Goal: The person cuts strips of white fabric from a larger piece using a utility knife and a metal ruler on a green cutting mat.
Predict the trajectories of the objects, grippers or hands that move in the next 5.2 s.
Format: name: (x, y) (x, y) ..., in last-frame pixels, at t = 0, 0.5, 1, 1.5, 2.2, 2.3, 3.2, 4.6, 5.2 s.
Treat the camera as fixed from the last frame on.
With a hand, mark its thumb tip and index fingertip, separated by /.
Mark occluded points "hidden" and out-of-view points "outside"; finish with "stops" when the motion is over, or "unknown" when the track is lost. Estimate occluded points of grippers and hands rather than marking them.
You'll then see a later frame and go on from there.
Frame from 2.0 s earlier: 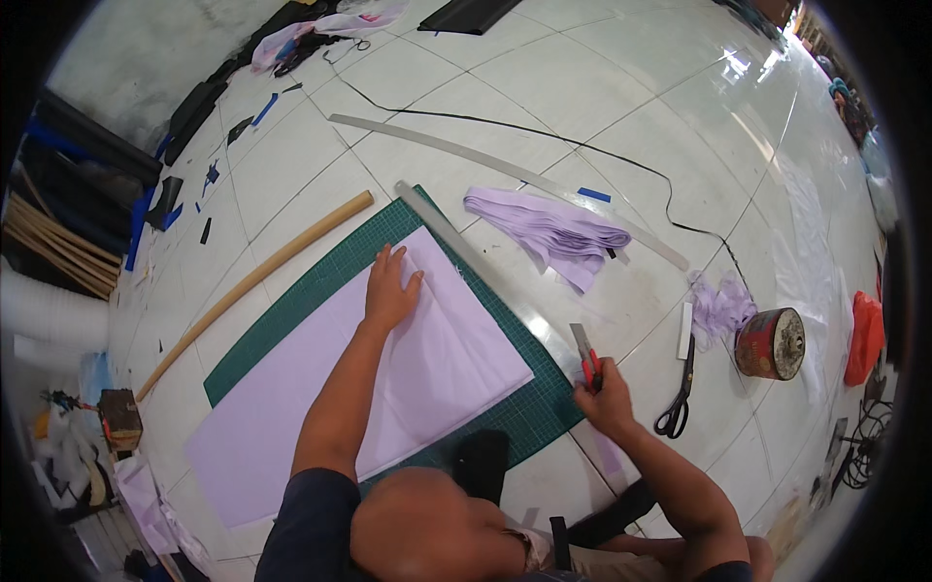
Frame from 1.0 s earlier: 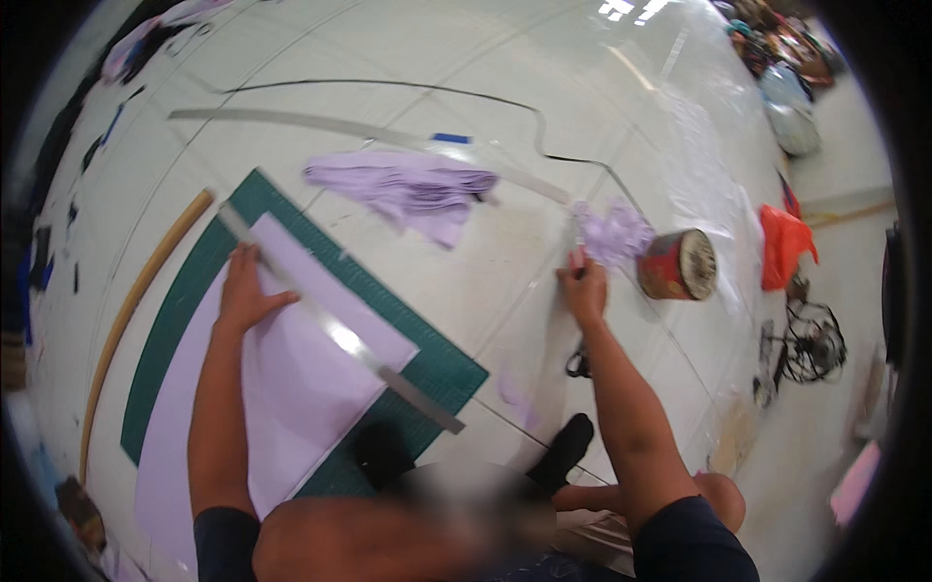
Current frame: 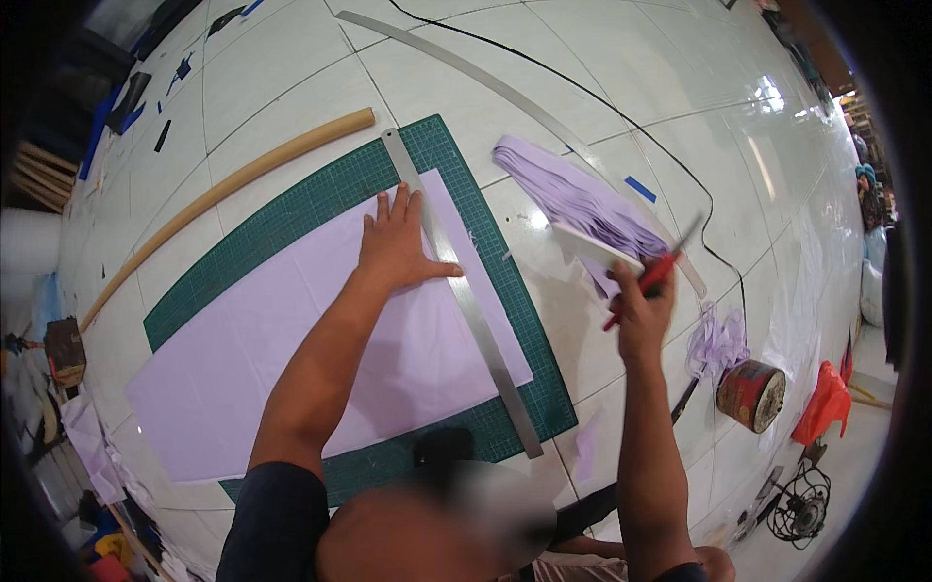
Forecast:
red utility knife: (655, 272) (521, 167) (513, 166) (517, 165) (589, 351) (587, 350) (588, 347) (435, 205) (450, 237)
small white measuring strip: (594, 247) (458, 173) (451, 171) (457, 171) (551, 372) (551, 373) (554, 374) (613, 376) (613, 376)
left hand: (453, 276)/(411, 193) (460, 279)/(410, 197) (444, 287)/(413, 199) (443, 282)/(414, 194) (438, 275)/(406, 188) (436, 274)/(404, 186) (437, 276)/(404, 187) (453, 304)/(424, 213) (451, 303)/(420, 209)
right hand: (620, 265)/(639, 259) (486, 169)/(500, 174) (482, 169)/(495, 175) (485, 165)/(501, 168) (562, 354)/(573, 346) (560, 352)/(572, 344) (561, 351)/(568, 343) (437, 232)/(450, 229) (457, 269)/(466, 262)

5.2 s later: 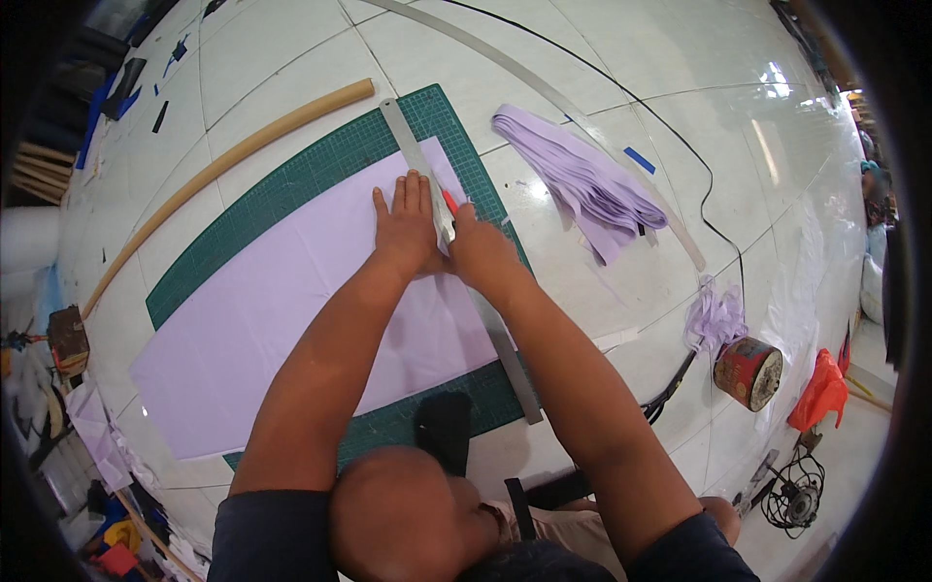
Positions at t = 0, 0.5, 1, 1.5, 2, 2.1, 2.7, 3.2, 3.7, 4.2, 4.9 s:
red utility knife: (450, 202) (517, 352) (538, 378) (438, 169) (432, 165) (433, 167) (529, 377) (549, 321) (417, 126) (441, 111) (469, 237)
folded pale lilac fabric strip: hidden hidden hidden hidden hidden hidden (484, 243) (484, 243) (486, 245) (489, 239) (473, 211)
right hand: (457, 234)/(466, 227) (523, 379)/(532, 371) (547, 409)/(554, 396) (437, 194)/(452, 194) (430, 191)/(447, 187) (434, 189)/(451, 191) (538, 406)/(544, 397) (543, 357)/(557, 338) (442, 158)/(440, 131) (465, 137)/(460, 116) (475, 270)/(485, 261)

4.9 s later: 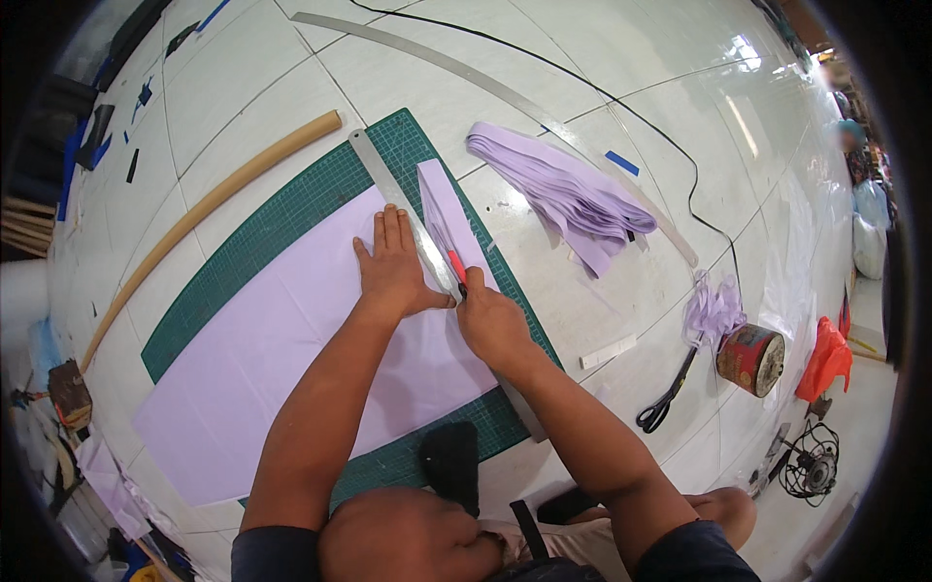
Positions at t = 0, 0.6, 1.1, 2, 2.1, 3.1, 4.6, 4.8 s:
red utility knife: (456, 265) (463, 293) (546, 414) (525, 401) (521, 403) (598, 366) (467, 142) (465, 143)
metal ruler with hanging hole: (443, 276) (443, 276) (443, 276) (441, 289) (440, 290) (409, 306) (436, 283) (434, 282)
small white measuring strip: (609, 352) (609, 352) (609, 352) (609, 352) (609, 352) (609, 352) (416, 178) (414, 179)
folded pale lilac fabric strip: (457, 233) (457, 233) (457, 233) (494, 250) stops
left hand: (447, 307)/(397, 213) (442, 303)/(396, 208) (438, 300)/(393, 208) (418, 131)/(398, 120) (412, 134)/(391, 120) (390, 263)/(358, 203) (418, 289)/(374, 209) (418, 289)/(374, 210)
right hand: (466, 299)/(475, 287) (479, 325)/(485, 317) (559, 444)/(563, 430) (518, 428)/(536, 411) (515, 428)/(534, 410) (581, 375)/(592, 375) (443, 163)/(457, 168) (443, 162)/(457, 167)

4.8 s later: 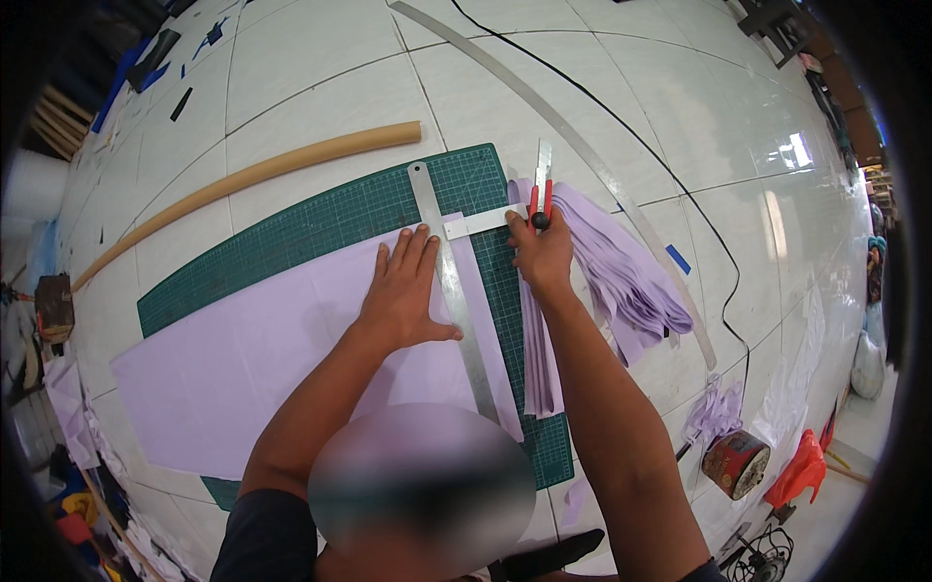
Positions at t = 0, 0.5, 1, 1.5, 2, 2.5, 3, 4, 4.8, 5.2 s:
red utility knife: (540, 199) (544, 198) (619, 419) (584, 415) (584, 415) (583, 413) (649, 411) (452, 244) (505, 435) (530, 481)
metal ruler with hanging hole: (465, 326) (461, 326) (465, 342) (460, 348) (461, 346) (462, 350) (465, 344) stops
small white measuring strip: (482, 223) (484, 222) (560, 432) (536, 431) (539, 434) (537, 433) (602, 435) (614, 447) stops
left hand: (452, 333)/(428, 240) (453, 330)/(432, 237) (447, 325)/(427, 226) (445, 320)/(422, 221) (446, 319)/(422, 221) (446, 320)/(422, 221) (448, 330)/(429, 257) (460, 360)/(444, 262) (458, 361)/(436, 256) (455, 361)/(434, 255)
right hand: (513, 213)/(525, 221) (517, 211)/(531, 216) (585, 420)/(595, 409) (557, 421)/(567, 410) (558, 421)/(567, 410) (557, 419)/(567, 407) (623, 420)/(634, 413) (446, 271)/(465, 273) (509, 469)/(519, 458) (534, 508)/(544, 495)

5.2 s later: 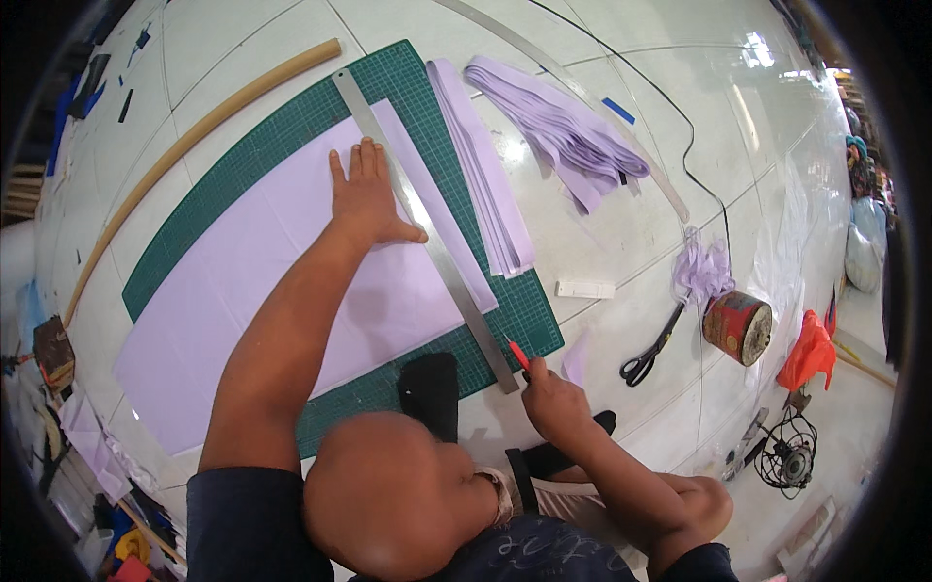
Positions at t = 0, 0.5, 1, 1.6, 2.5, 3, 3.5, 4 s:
red utility knife: (518, 355) (393, 134) (385, 122) (500, 342) (385, 125) (412, 174) (551, 228) (540, 277)
left hand: (414, 240)/(373, 145) (418, 238)/(381, 148) (424, 240)/(387, 146) (417, 239)/(375, 145) (424, 239)/(385, 147) (421, 238)/(381, 145) (406, 160)/(367, 117) (417, 117)/(409, 106)
right hand: (529, 385)/(537, 369) (393, 167)/(413, 161) (380, 146)/(403, 147) (511, 369)/(518, 359) (380, 149)/(401, 153) (419, 204)/(434, 197) (540, 261)/(551, 248) (533, 304)/(542, 290)

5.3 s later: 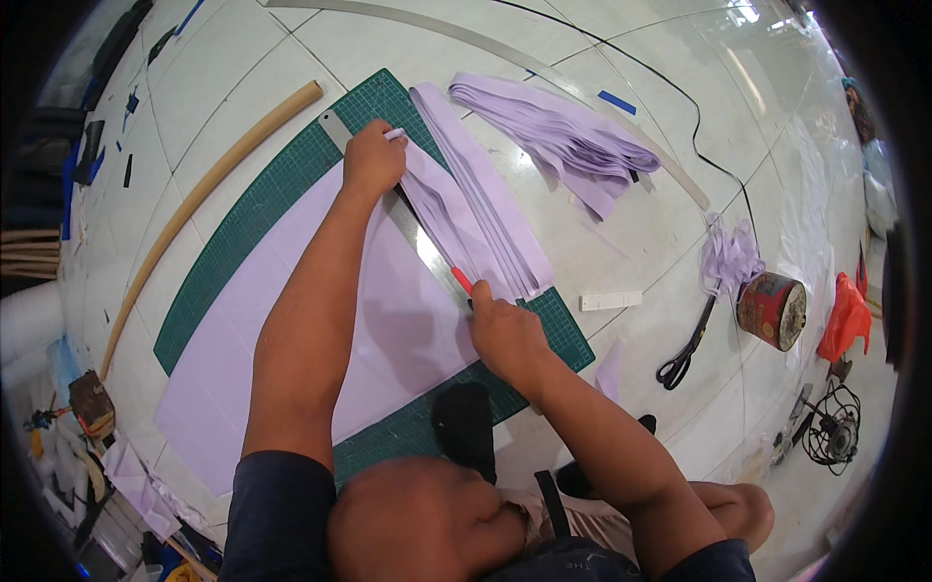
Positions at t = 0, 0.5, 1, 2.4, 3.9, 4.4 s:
red utility knife: (462, 281) (484, 307) (514, 355) (455, 271) (465, 292) (514, 352)
folded pale lilac fabric strip: (459, 226) (468, 229) (464, 232) (461, 212) (445, 204) (445, 204)
left hand: (405, 139)/(390, 133) (408, 134)/(391, 130) (404, 130)/(389, 126) (419, 118)/(406, 119) (335, 230)/(318, 198) (370, 205)/(348, 181)
right hand: (481, 316)/(487, 300) (502, 342)/(506, 332) (528, 389)/(537, 376) (471, 308)/(479, 299) (477, 321)/(487, 300) (510, 379)/(526, 359)

